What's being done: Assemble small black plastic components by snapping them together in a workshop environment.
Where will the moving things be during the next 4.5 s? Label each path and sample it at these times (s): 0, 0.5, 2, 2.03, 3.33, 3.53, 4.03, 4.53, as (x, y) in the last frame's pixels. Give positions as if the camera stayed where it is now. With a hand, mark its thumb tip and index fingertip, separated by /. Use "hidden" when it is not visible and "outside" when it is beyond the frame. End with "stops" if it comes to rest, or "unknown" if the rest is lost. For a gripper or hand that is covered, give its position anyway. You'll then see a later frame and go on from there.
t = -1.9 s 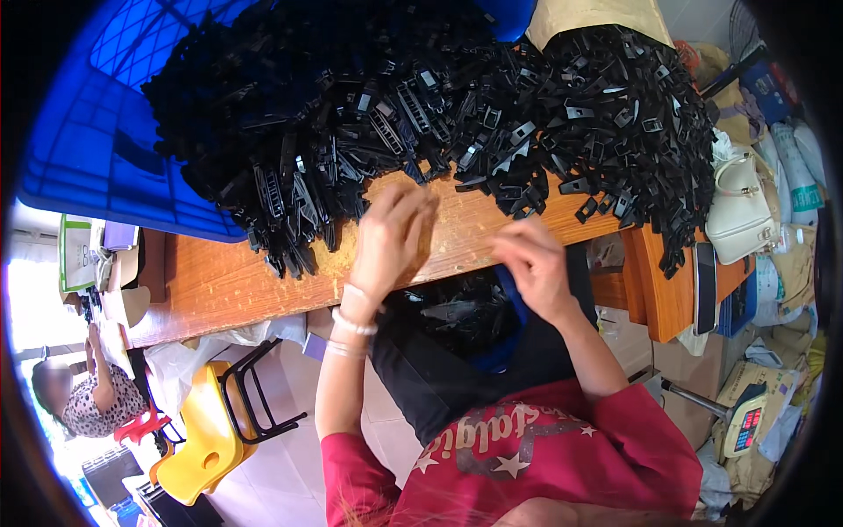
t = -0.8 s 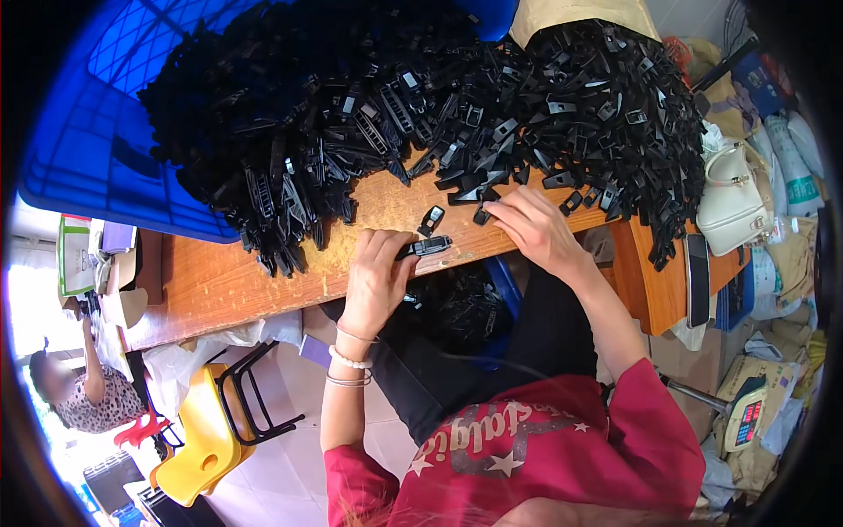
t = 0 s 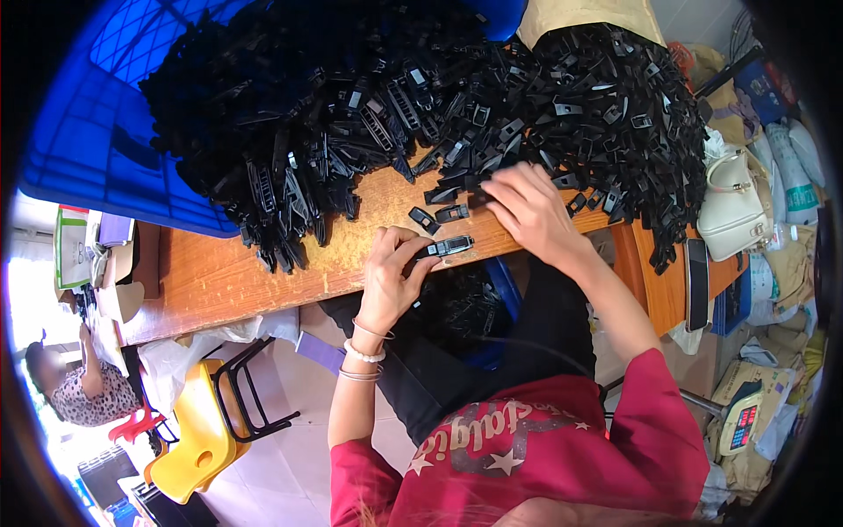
long black plastic clip body: (445, 246) (443, 247) (423, 250) (426, 251) hidden hidden hidden hidden
small black plastic cap: (423, 220) (423, 220) (423, 220) (423, 220) (483, 225) (482, 220) (449, 221) (449, 233)
small black plastic cap: (479, 199) (462, 245) hidden hidden hidden hidden hidden hidden
small black plastic cap: (452, 213) (452, 213) (469, 233) (464, 239) hidden hidden hidden hidden
long black plastic clip body: hidden hidden hidden hidden hidden hidden (404, 227) (428, 238)
left hand: (434, 261)/(427, 242) (437, 261)/(433, 241) (407, 264)/(401, 246) (408, 264)/(403, 246) (389, 195)/(393, 178) (434, 251)/(446, 230) (394, 238)/(387, 215) (412, 249)/(409, 232)
right hand: (492, 206)/(488, 185) (472, 253)/(463, 233) (473, 247)/(475, 225) (470, 250)/(470, 228) (484, 235)/(488, 216) (486, 233)/(489, 214) (455, 236)/(455, 213) (457, 245)/(452, 224)

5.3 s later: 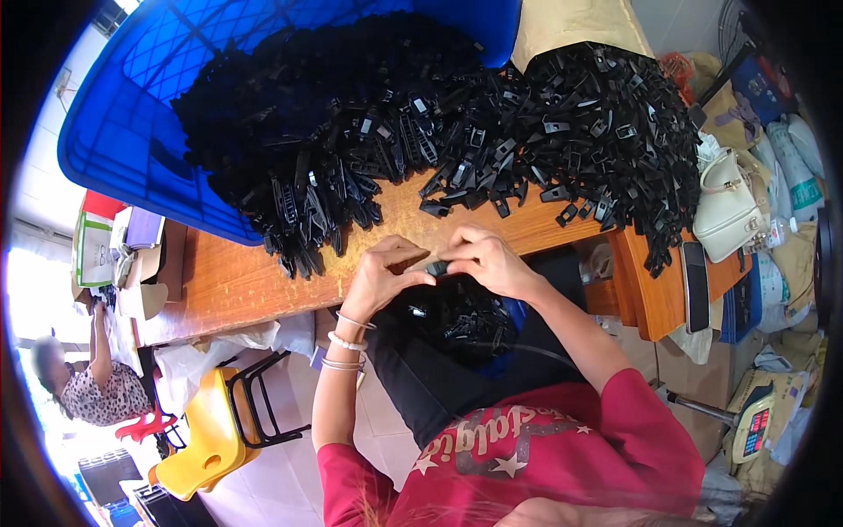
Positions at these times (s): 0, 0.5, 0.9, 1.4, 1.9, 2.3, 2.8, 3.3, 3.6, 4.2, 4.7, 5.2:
long black plastic clip body: hidden (427, 188) (411, 238) (431, 260) (427, 264) (426, 266) (428, 264) hidden hidden hidden hidden hidden
small black plastic cap: (435, 208) (443, 227) (446, 229) (439, 241) (438, 233) (464, 239) (450, 256) hidden hidden hidden hidden hidden
small black plastic cap: hidden hidden hidden hidden hidden hidden hidden hidden (442, 211) (448, 253) (449, 265) hidden
long black plastic clip body: hidden hidden hidden hidden hidden hidden hidden hidden hidden (362, 231) (362, 231) (395, 236)
left hand: (428, 268)/(420, 250) (421, 204)/(412, 190) (402, 253)/(398, 241) (414, 269)/(417, 247) (413, 276)/(409, 261) (413, 277)/(410, 261) (416, 277)/(414, 260) (412, 269)/(406, 248) (396, 240)/(398, 220) (412, 268)/(405, 249) (422, 275)/(419, 259) (385, 257)/(378, 251)
right hand: (449, 266)/(442, 252) (461, 238)/(451, 229) (456, 229)/(457, 210) (447, 243)/(450, 228) (443, 241)/(445, 222) (464, 239)/(463, 225) (456, 268)/(452, 253) (457, 256)/(454, 249) (449, 219)/(447, 204) (457, 263)/(452, 242) (452, 276)/(447, 258) (468, 232)/(468, 209)

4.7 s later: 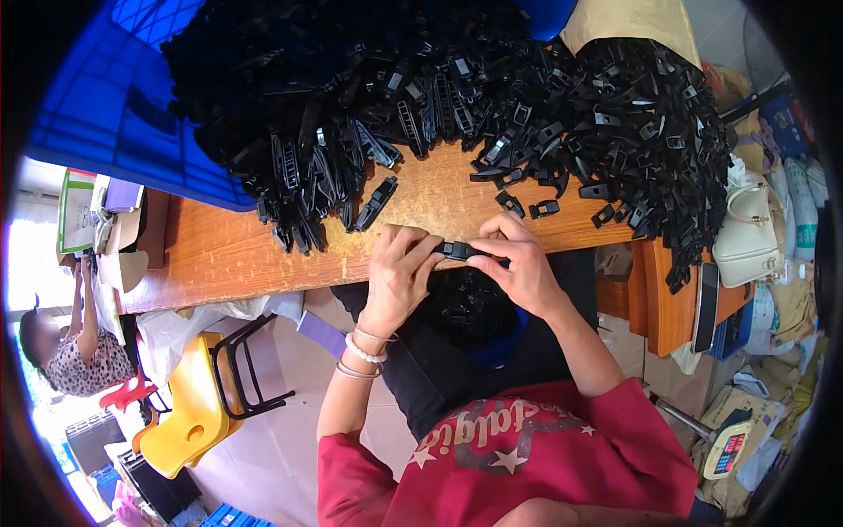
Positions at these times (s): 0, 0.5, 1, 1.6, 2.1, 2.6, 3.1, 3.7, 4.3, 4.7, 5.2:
long black plastic clip body: (375, 203) (414, 212) (475, 242) (490, 242) (493, 243) hidden hidden hidden hidden hidden hidden
small black plastic cap: (510, 204) (498, 207) (509, 220) (515, 246) (519, 246) hidden hidden hidden hidden hidden hidden
long black plastic clip body: hidden hidden (377, 228) (377, 228) (377, 228) (377, 228) (467, 243) (467, 237) hidden hidden hidden
small black plastic cap: (544, 208) (544, 208) (544, 208) (544, 208) (544, 208) (544, 208) (517, 209) (490, 238) hidden hidden hidden
small black plastic cap: hidden hidden hidden hidden hidden hidden hidden hidden hidden (490, 187) (512, 209)
left hand: (440, 258)/(439, 241) (401, 234)/(394, 227) (451, 243)/(467, 216) (471, 246)/(477, 227) (473, 248)/(479, 229) (474, 268)/(471, 238) (448, 249)/(448, 224) (449, 246)/(450, 227) (378, 189)/(345, 157) (418, 212)/(404, 177) (415, 230)/(411, 208)
right hand: (472, 263)/(470, 243) (496, 217)/(501, 192) (507, 233)/(505, 209) (512, 259)/(518, 237) (516, 260)/(525, 240) (511, 254)/(509, 240) (514, 216)/(509, 199) (494, 251)/(490, 230) (498, 222)/(494, 210) (489, 195)/(484, 183) (509, 223)/(503, 196)

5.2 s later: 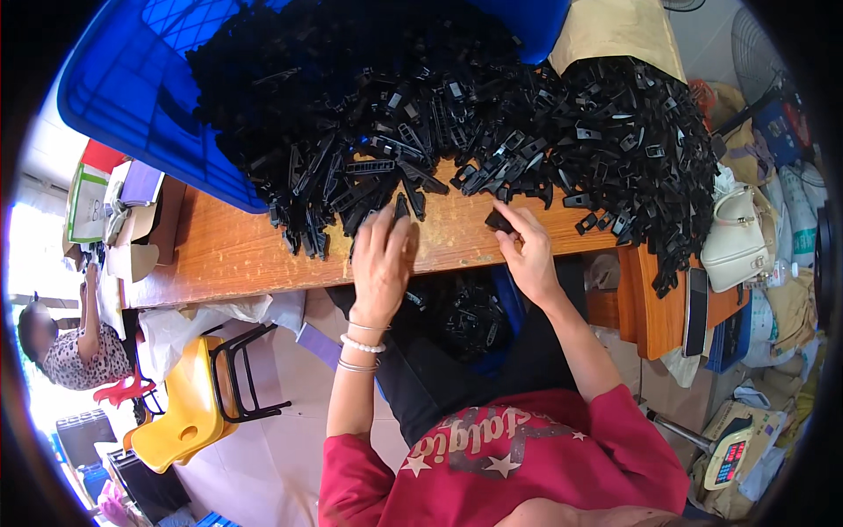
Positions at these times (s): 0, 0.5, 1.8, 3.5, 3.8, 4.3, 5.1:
long black plastic clip body: (402, 209) (452, 226) hidden hidden hidden hidden hidden
long black plastic clip body: hidden hidden hidden (424, 191) (424, 191) (424, 191) (458, 213)
left hand: (411, 238)/(407, 217) (451, 252)/(446, 241) (447, 256)/(446, 236) (478, 242)/(477, 229) (477, 242)/(474, 228) (482, 256)/(471, 236) (447, 205)/(446, 201)
right hand: (498, 234)/(493, 208) (499, 226)/(500, 210) (490, 253)/(486, 243) (515, 241)/(512, 222) (510, 238)/(508, 221) (499, 250)/(494, 237) (505, 210)/(498, 199)

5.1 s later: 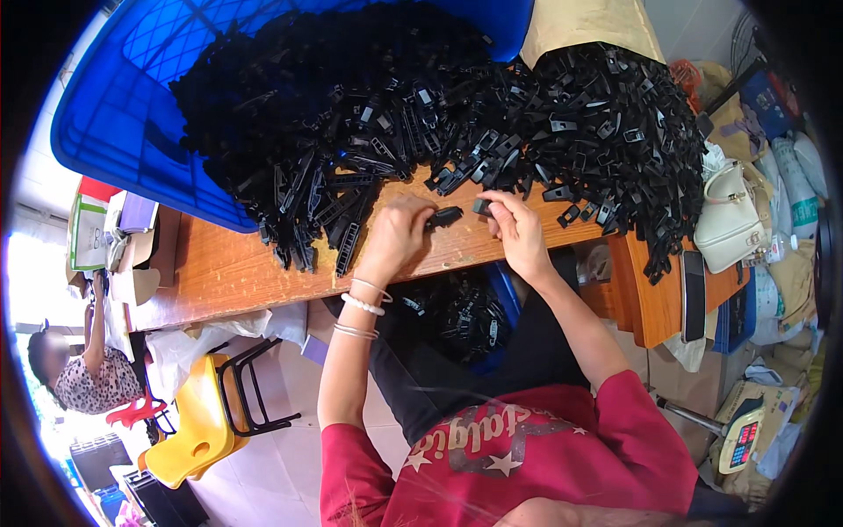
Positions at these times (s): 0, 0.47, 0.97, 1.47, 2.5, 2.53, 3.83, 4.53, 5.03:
long black plastic clip body: (443, 217) (449, 240) hidden hidden hidden hidden hidden hidden hidden
small black plastic cap: (483, 207) (472, 236) hidden hidden hidden hidden hidden hidden hidden
long black plastic clip body: hidden hidden (455, 180) (459, 228) hidden hidden hidden hidden hidden
long black plastic clip body: (348, 248) (348, 248) (348, 248) (348, 248) (348, 248) (348, 248) (438, 261) hidden hidden
small black plastic cap: hidden hidden hidden hidden (474, 221) (474, 221) (454, 261) hidden hidden
long black plastic clip body: hidden hidden hidden hidden hidden hidden (397, 193) (443, 214) (447, 247)
small black plastic cap: hidden hidden hidden hidden (463, 220) (463, 220) (463, 220) (493, 225) (470, 239)
left hand: (430, 210)/(430, 207) (437, 253)/(435, 238) (461, 196)/(452, 176) (444, 231)/(454, 205) (460, 275)/(444, 246) (435, 267)/(419, 243) (434, 275)/(432, 257) (440, 230)/(435, 214) (432, 255)/(429, 243)
right hand: (487, 210)/(480, 200) (475, 245)/(469, 226) (492, 211)/(497, 200) (492, 219)/(495, 197) (495, 259)/(494, 245) (492, 250)/(493, 235) (460, 271)/(454, 255) (498, 235)/(501, 218) (483, 249)/(476, 232)

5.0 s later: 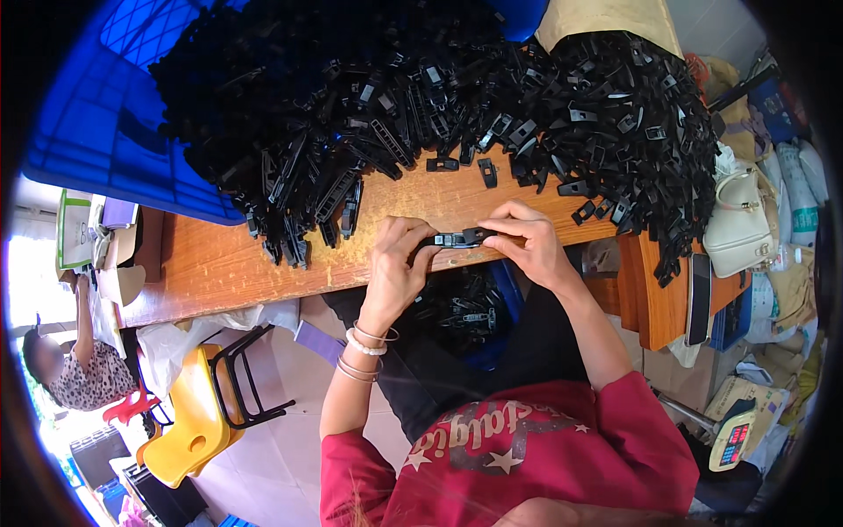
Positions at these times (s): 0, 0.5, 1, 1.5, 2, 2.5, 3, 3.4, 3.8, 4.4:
long black plastic clip body: (350, 211) (350, 211) (419, 229) (449, 245) (443, 245) (450, 244) hidden hidden hidden hidden
small black plastic cap: (487, 173) (487, 173) (483, 185) (473, 232) (462, 240) (465, 240) hidden hidden hidden hidden
long black plastic clip body: hidden hidden (357, 209) (357, 209) (357, 209) (357, 209) (373, 204) (415, 231) (422, 234) hidden
small black plastic cap: (443, 165) (443, 165) (443, 165) (443, 165) (443, 165) (443, 165) (436, 165) (452, 210) (444, 223) hidden
left hand: (434, 249)/(432, 236) (443, 261)/(439, 240) (400, 246)/(397, 230) (434, 258)/(430, 242) (435, 257)/(434, 242) (441, 257)/(441, 240) (373, 224)/(365, 217) (402, 246)/(392, 235) (411, 248)/(408, 235) (391, 190)/(396, 172)
right hand: (489, 243)/(483, 224) (470, 255)/(465, 237) (485, 193)/(485, 171) (474, 243)/(462, 222) (465, 246)/(462, 229) (467, 250)/(461, 231) (444, 170)/(445, 160) (462, 214)/(445, 196) (446, 235)/(435, 217) (479, 169)/(457, 147)

